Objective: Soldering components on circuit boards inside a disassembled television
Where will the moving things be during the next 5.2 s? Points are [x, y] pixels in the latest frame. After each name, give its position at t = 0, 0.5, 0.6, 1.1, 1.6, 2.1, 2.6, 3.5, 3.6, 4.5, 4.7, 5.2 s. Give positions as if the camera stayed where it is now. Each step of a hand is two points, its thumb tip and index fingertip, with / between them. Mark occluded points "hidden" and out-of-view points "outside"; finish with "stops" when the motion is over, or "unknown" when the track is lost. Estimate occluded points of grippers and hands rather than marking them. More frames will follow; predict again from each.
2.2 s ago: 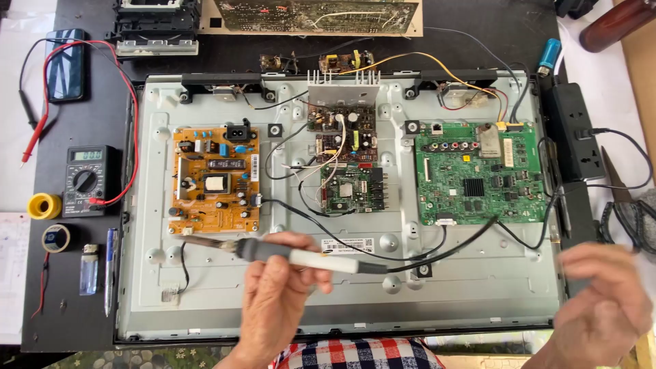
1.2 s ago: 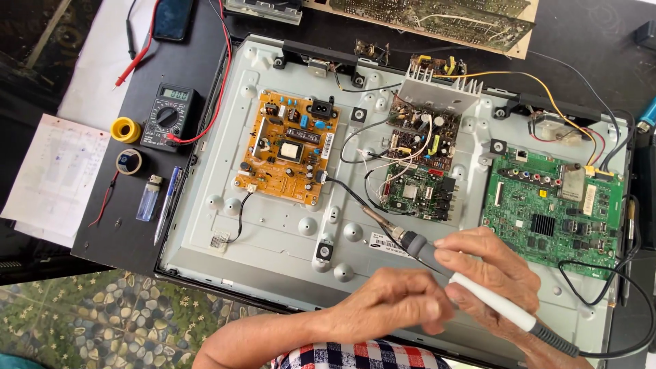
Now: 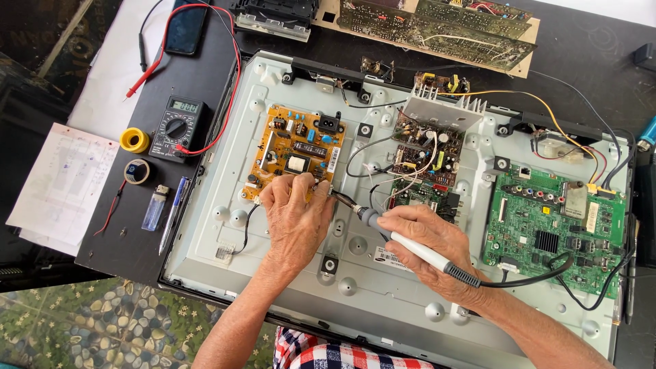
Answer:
white and grey soldering iron: [400, 238] [403, 237] [402, 237] [434, 255] [575, 294] [477, 342] [429, 294] [377, 286] [375, 289] [376, 295] [381, 303] [420, 330]
left hand: [328, 195]/[325, 187] [328, 193]/[326, 189] [327, 193]/[326, 189] [331, 190]/[329, 190] [332, 190]/[330, 192] [452, 330]/[479, 297] [424, 285]/[438, 275] [370, 266]/[386, 265] [365, 276]/[384, 271] [365, 286]/[385, 280] [369, 293]/[391, 289] [411, 330]/[427, 317]
right hand: [389, 239]/[379, 219] [391, 235]/[381, 217] [390, 237]/[382, 218] [424, 260]/[419, 235] [566, 295]/[568, 276] [452, 347]/[469, 322] outside outside [638, 353]/[646, 331] outside [652, 309]/[638, 304] [629, 290]/[635, 297]

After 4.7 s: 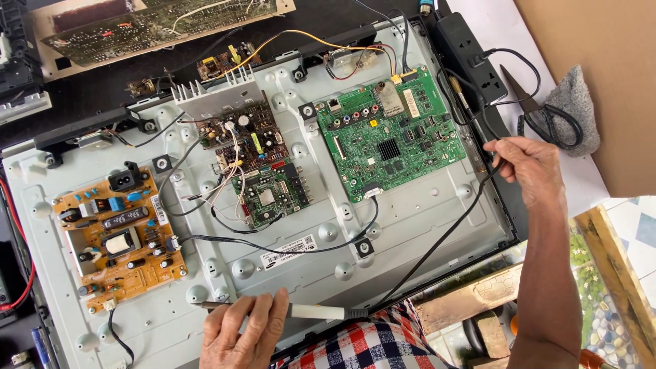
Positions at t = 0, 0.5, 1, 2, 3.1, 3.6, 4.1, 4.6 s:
white and grey soldering iron: [283, 310] [325, 309] [307, 291] [359, 263] [319, 206] stops
left hand: [269, 308]/[283, 292] [318, 315]/[326, 291] [296, 290]/[299, 271] [278, 282]/[259, 271] [206, 319]/[197, 302] [214, 313]/[204, 298] stops
right hand: [497, 143]/[488, 145] [481, 135]/[488, 138] [484, 197]/[482, 194] [347, 292]/[335, 247] [287, 218]/[285, 203] [293, 218]/[290, 205] stops

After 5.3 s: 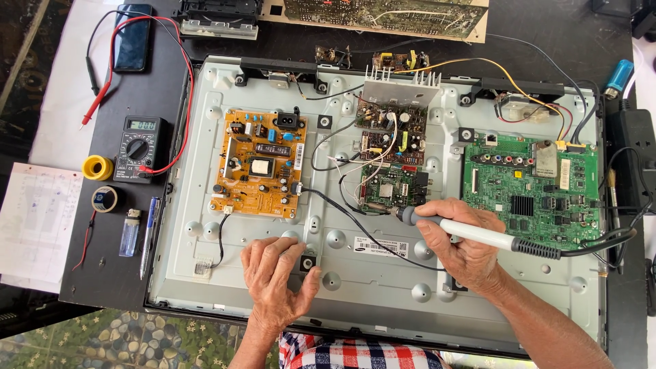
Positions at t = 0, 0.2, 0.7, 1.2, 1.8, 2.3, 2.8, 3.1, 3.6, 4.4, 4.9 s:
white and grey soldering iron: [455, 228] [455, 226] [456, 225] [453, 227] [458, 229] [458, 231] [468, 225] [525, 214] [509, 208] [489, 230] [473, 227]
right hand: [422, 221]/[422, 211] [422, 219]/[424, 210] [420, 218]/[423, 209] [419, 220]/[421, 209] [423, 222]/[425, 211] [423, 224]/[424, 213] [433, 217]/[432, 208] [491, 194]/[490, 184] [479, 191]/[474, 194] [454, 217]/[445, 218] [439, 215]/[437, 218]

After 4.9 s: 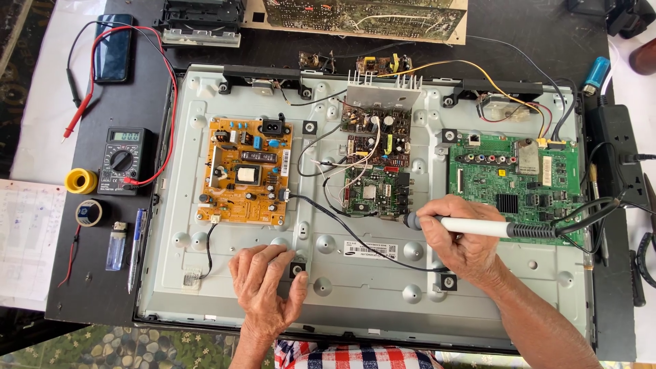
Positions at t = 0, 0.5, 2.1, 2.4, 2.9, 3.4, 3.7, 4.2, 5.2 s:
white and grey soldering iron: [461, 225] [576, 234] [589, 229] [492, 252] [475, 254] [479, 252] [500, 255] [515, 255] [510, 253]
left hand: [303, 272]/[295, 255] [302, 273]/[295, 254] [282, 242]/[270, 225] [284, 201]/[284, 191] [276, 193]/[279, 198] [273, 194]/[283, 194] [273, 196]/[285, 193] [291, 198]/[287, 188] [351, 158]/[333, 148]
right hand: [427, 215]/[426, 218] [549, 224]/[547, 205] [578, 242]/[586, 221] [454, 244]/[466, 225] [433, 248]/[441, 232] [434, 244]/[443, 229] [455, 242]/[467, 226] [472, 243]/[486, 226] [476, 234]/[492, 223]

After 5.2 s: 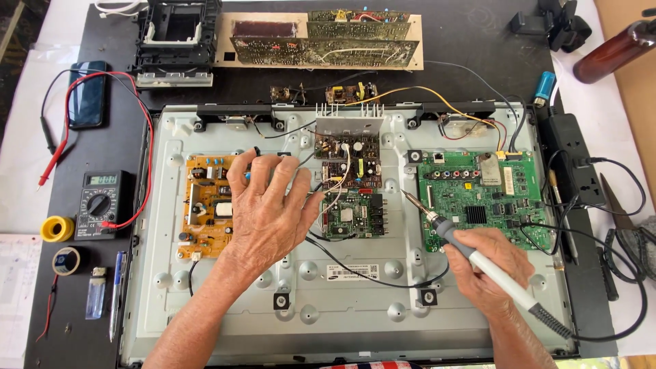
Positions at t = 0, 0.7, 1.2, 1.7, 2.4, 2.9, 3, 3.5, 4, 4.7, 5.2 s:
white and grey soldering iron: [480, 261] [483, 263] [481, 264] [482, 263] [482, 265] [483, 264] [483, 265] [483, 265] [509, 259] [533, 235] [524, 242]
left hand: [321, 186]/[303, 178] [308, 187]/[296, 178] [308, 186]/[297, 180] [308, 185]/[297, 181] [308, 185]/[298, 184] [309, 184]/[299, 182] [308, 185]/[299, 178] [256, 180]/[284, 163] [268, 182]/[293, 170] [265, 184]/[296, 174] [268, 184]/[298, 174]
right hand: [448, 246]/[461, 235] [453, 244]/[466, 234] [451, 246]/[466, 236] [451, 247]/[466, 235] [451, 249]/[467, 237] [453, 249]/[468, 237] [453, 249]/[468, 237] [452, 248]/[466, 236] [477, 244]/[489, 231] [511, 222]/[511, 213] [499, 231]/[503, 219]

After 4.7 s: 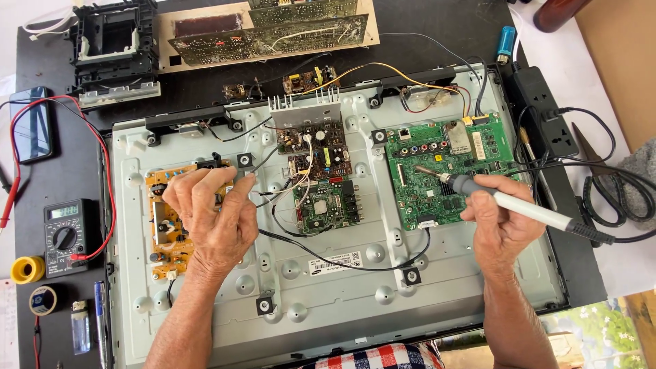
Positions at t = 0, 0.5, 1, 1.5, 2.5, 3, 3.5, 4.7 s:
white and grey soldering iron: [507, 201] [500, 209] [506, 218] [497, 218] [497, 213] [498, 214] [497, 218] [496, 219]
left hand: [223, 194]/[253, 178] [226, 194]/[256, 178] [229, 194]/[256, 178] [238, 189]/[261, 180] stops
right hand: [484, 191]/[484, 181] [473, 202]/[477, 189] [480, 210]/[477, 201] [468, 207]/[468, 204] [471, 203]/[470, 201] [471, 203]/[470, 201] [467, 205]/[468, 203] [467, 206]/[466, 205]

